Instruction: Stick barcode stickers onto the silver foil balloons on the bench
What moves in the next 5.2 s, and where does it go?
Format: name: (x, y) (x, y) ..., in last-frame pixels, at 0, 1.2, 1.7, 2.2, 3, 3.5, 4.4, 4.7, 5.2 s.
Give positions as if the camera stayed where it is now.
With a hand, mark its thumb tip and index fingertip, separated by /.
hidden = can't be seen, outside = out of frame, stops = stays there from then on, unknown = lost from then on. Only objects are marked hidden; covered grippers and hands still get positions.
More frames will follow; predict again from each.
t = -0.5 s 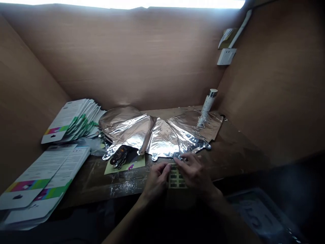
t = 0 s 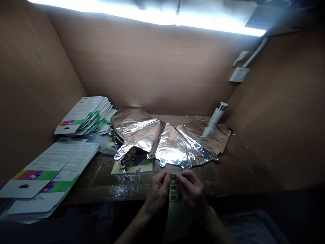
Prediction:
yellow barcode sticker sheet: (177, 207) (213, 214) (219, 190) (217, 184) (179, 212) (169, 217) (185, 217) (217, 216) (218, 195)
silver foil balloon: (185, 142) (183, 142) (183, 142) (169, 138) (140, 132) stops
left hand: (171, 174)/(173, 184) (206, 156)/(199, 156) (202, 142)/(199, 147) unknown
right hand: (181, 182)/(175, 174) (222, 203)/(221, 207) (223, 176)/(223, 180) (217, 164)/(213, 169) (195, 181)/(188, 173) (187, 186)/(180, 181) (194, 180)/(194, 178) (227, 199)/(227, 207) (222, 175)/(222, 181)

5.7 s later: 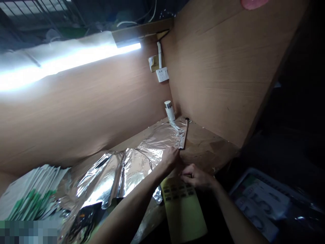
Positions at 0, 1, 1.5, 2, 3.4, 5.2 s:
yellow barcode sticker sheet: (184, 209) (183, 195) (141, 243) outside outside (159, 202)
silver foil balloon: (151, 156) (89, 186) (68, 201) stops
silver foil balloon: hidden (153, 160) (153, 160) (153, 160) (153, 160) (108, 177)
left hand: (177, 155)/(177, 158) (57, 203)/(52, 204) (133, 228)/(134, 206) (122, 235)/(125, 232) (134, 224)/(136, 230) (93, 167)/(92, 168)
right hand: (182, 178)/(191, 183) (175, 169)/(179, 174) (149, 212)/(146, 194) (137, 230)/(136, 229) (148, 193)/(155, 188) (158, 172)/(162, 175)

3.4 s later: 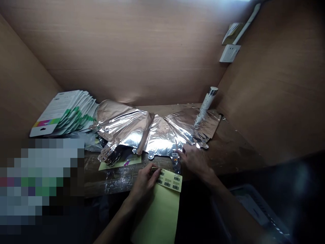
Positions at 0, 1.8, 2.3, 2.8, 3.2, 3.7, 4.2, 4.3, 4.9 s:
yellow barcode sticker sheet: (160, 207) (193, 166) (191, 147) (189, 155) (201, 165) (167, 182) (165, 192) (168, 193) (173, 194)
silver foil balloon: (173, 134) (138, 127) (168, 133) (121, 120) (125, 126) stops
small barcode sticker: hidden hidden hidden hidden hidden hidden hidden (179, 145) (176, 156)
left hand: (162, 171)/(160, 175) (144, 111)/(138, 112) (183, 116)/(175, 117) (101, 103)/(94, 102) (183, 178)/(187, 168) (165, 157)/(163, 165) (156, 161)/(155, 170) (165, 172)/(167, 169) (171, 172)/(176, 170)
right hand: (175, 155)/(180, 155) (204, 144)/(201, 149) (195, 129)/(192, 131) (202, 135)/(200, 139) (211, 148)/(207, 152) (176, 159)/(169, 152) (172, 164)/(169, 165) (178, 147)/(177, 150) (180, 160)/(182, 158)

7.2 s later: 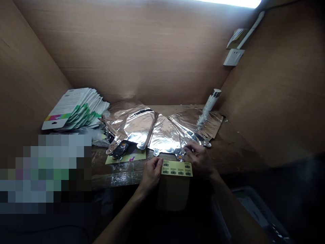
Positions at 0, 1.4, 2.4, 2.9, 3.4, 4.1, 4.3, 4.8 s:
yellow barcode sticker sheet: (174, 184) (179, 183) (206, 175) (202, 172) (191, 168) (162, 198) (158, 201) (160, 200)
silver foil balloon: (177, 132) (177, 132) (179, 127) (133, 115) (133, 122) stops
small barcode sticker: hidden hidden hidden hidden hidden hidden (186, 152) (180, 157)
left hand: (164, 159)/(165, 166) (172, 159)/(170, 167) (189, 125)/(188, 129) (119, 107)/(113, 109) (181, 154)/(177, 155) (159, 156)/(157, 162) (159, 160)/(156, 166) (162, 164)/(159, 170)
right hand: (184, 152)/(183, 154) (184, 155)/(186, 153) (202, 149)/(203, 153) (206, 147)/(204, 152) (190, 157)/(187, 158) (181, 172)/(173, 169) (185, 152)/(184, 154) (180, 151)/(180, 146)

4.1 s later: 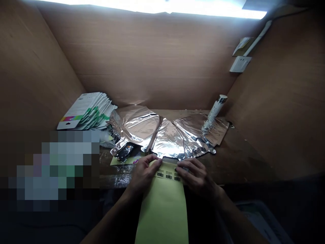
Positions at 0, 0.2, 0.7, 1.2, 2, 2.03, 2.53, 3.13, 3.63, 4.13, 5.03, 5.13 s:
yellow barcode sticker sheet: (164, 203) (159, 205) (161, 205) (209, 200) (217, 190) (216, 190) (207, 178) (203, 183) (195, 194) (173, 190) (169, 192) (172, 195)
silver foil balloon: (180, 137) (180, 137) (180, 137) (179, 135) (178, 133) (178, 133) (182, 132) (133, 120) (136, 126) stops
small barcode sticker: hidden (189, 157) (183, 162) hidden hidden hidden hidden hidden hidden hidden hidden hidden
left hand: (162, 160)/(160, 166) (161, 164)/(158, 170) (165, 168)/(161, 174) (207, 148)/(201, 146) (205, 152)/(201, 146) (204, 152)/(201, 147) (204, 144)/(197, 143) (126, 111)/(122, 113) (186, 182)/(186, 158) (170, 168)/(171, 169) (173, 174)/(173, 177) (173, 175)/(173, 178)
right hand: (183, 177)/(175, 173) (188, 157)/(186, 159) (183, 156)/(183, 151) (220, 192)/(218, 196) (215, 161)/(210, 160) (216, 161)/(209, 159) (213, 157)/(212, 159) (208, 158)/(204, 159) (201, 173)/(202, 179) (181, 171)/(179, 171) (186, 153)/(186, 155) (183, 154)/(184, 156)

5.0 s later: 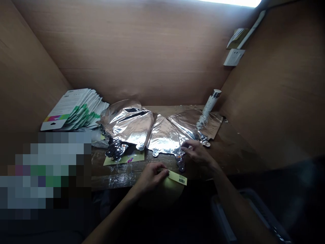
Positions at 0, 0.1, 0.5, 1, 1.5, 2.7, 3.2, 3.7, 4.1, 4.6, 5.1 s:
yellow barcode sticker sheet: (165, 190) (168, 192) (168, 185) (205, 193) (206, 181) (198, 177) (199, 181) (189, 185) (165, 182) (176, 193) (179, 197)
silver foil balloon: (175, 132) (175, 132) (175, 132) (177, 131) (176, 129) (178, 131) (126, 119) (129, 124) stops
small barcode sticker: hidden hidden hidden hidden hidden hidden hidden hidden hidden (180, 147) (178, 154)
left hand: (169, 171)/(169, 174) (169, 172)/(169, 175) (173, 166)/(173, 168) (200, 142)/(193, 142) (194, 143)/(193, 140) (202, 143)/(193, 141) (110, 111)/(103, 114) (182, 167)/(183, 168) (167, 163)/(170, 166) (179, 176)/(182, 174) (183, 181)/(183, 182)
right hand: (181, 150)/(181, 151) (179, 151)/(180, 152) (184, 170)/(181, 164) (216, 182)/(212, 183) (200, 149)/(198, 151) (198, 150)/(197, 150) (200, 150)/(201, 153) (193, 169)/(196, 176) (174, 170)/(165, 162) (180, 147)/(181, 149) (183, 152)/(186, 151)

